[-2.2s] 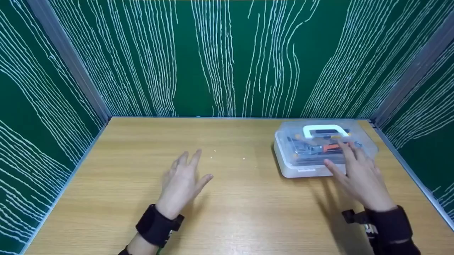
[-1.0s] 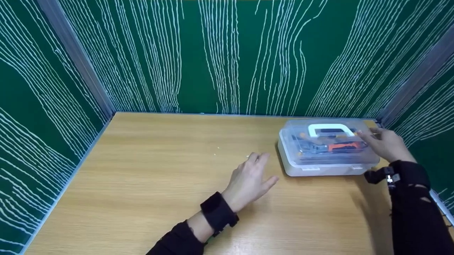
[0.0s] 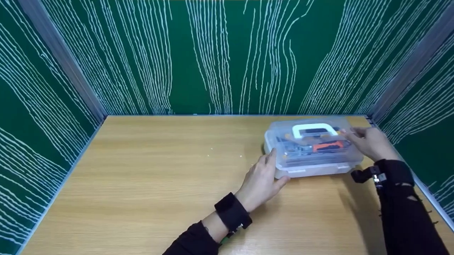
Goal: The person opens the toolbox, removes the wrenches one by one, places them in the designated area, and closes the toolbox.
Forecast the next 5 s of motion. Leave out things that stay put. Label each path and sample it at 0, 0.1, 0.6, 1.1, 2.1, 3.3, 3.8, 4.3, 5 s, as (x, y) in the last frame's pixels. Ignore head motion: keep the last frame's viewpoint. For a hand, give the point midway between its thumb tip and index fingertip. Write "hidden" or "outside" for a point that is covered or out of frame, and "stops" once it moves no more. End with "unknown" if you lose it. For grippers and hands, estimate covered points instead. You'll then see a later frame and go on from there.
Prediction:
clear plastic toolbox with white handle and base: (314, 147) (310, 148) (300, 151) (287, 154) (264, 158) (260, 160) (257, 163) (254, 166) (252, 170)
left hand: (291, 160) (290, 160) (279, 157) (263, 158) (238, 162) (238, 156) (230, 149) (223, 143) (221, 137)
right hand: (359, 128) (354, 129) (343, 132) (332, 138) (310, 148) (308, 141) (304, 150) (304, 163) (300, 176)

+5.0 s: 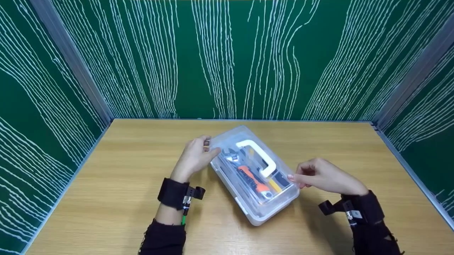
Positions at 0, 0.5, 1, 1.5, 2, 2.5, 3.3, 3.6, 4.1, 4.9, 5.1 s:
left hand: (224, 141) (226, 141) (227, 142) (226, 141) (227, 140) (230, 139) (236, 136) (237, 135) (239, 136) (266, 195) (266, 199)
right hand: (303, 181) (297, 173) (297, 183) (294, 181) (293, 183) (290, 192) (288, 199) (288, 201) (290, 194) (286, 168) (285, 169)

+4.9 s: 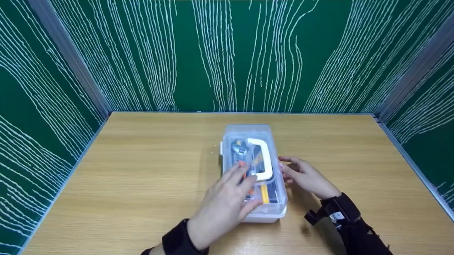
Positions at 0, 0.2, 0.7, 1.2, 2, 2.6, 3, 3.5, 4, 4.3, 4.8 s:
left hand: (268, 188) (268, 193) (267, 192) (269, 193) (269, 194) (269, 193) (269, 193) (269, 194) (268, 194) (268, 193) (256, 187)
right hand: (288, 161) (286, 162) (285, 163) (284, 163) (285, 162) (286, 162) (287, 160) (291, 157) (294, 158) (298, 159) (302, 162)

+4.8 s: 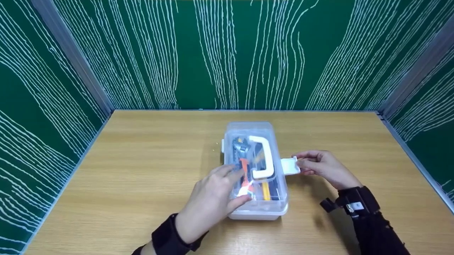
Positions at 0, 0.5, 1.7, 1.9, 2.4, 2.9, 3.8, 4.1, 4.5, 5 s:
right hand: (304, 160) (301, 165) (292, 161) (293, 157) (294, 164) (295, 165) (294, 164) (293, 162) (292, 157) (290, 153)

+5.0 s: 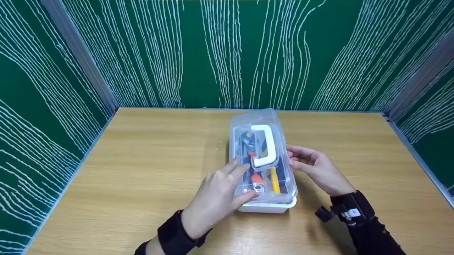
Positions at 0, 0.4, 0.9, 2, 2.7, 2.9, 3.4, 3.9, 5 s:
clear plastic toolbox with white handle and base: (262, 162) (260, 162) (260, 161) (259, 161) (258, 160) (256, 160) (256, 159) (255, 159) (245, 159)
left hand: (264, 178) (289, 187) (303, 179) (300, 177) (290, 178) (287, 176) (273, 170) (256, 167) (220, 164)

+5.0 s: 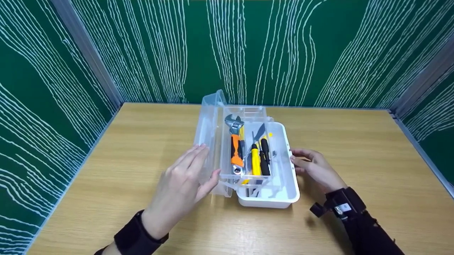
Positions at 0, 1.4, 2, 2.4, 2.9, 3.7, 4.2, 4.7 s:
clear plastic toolbox with white handle and base: (248, 154) (240, 157) (237, 158) (237, 158) (243, 156) stops
left hand: (224, 159) (194, 166) (188, 173) (187, 176) (193, 180) (192, 181) (192, 179) (185, 163)
right hand: (298, 153) (298, 152) (297, 152) (297, 153) (300, 149) (300, 148) (302, 148) (308, 141)

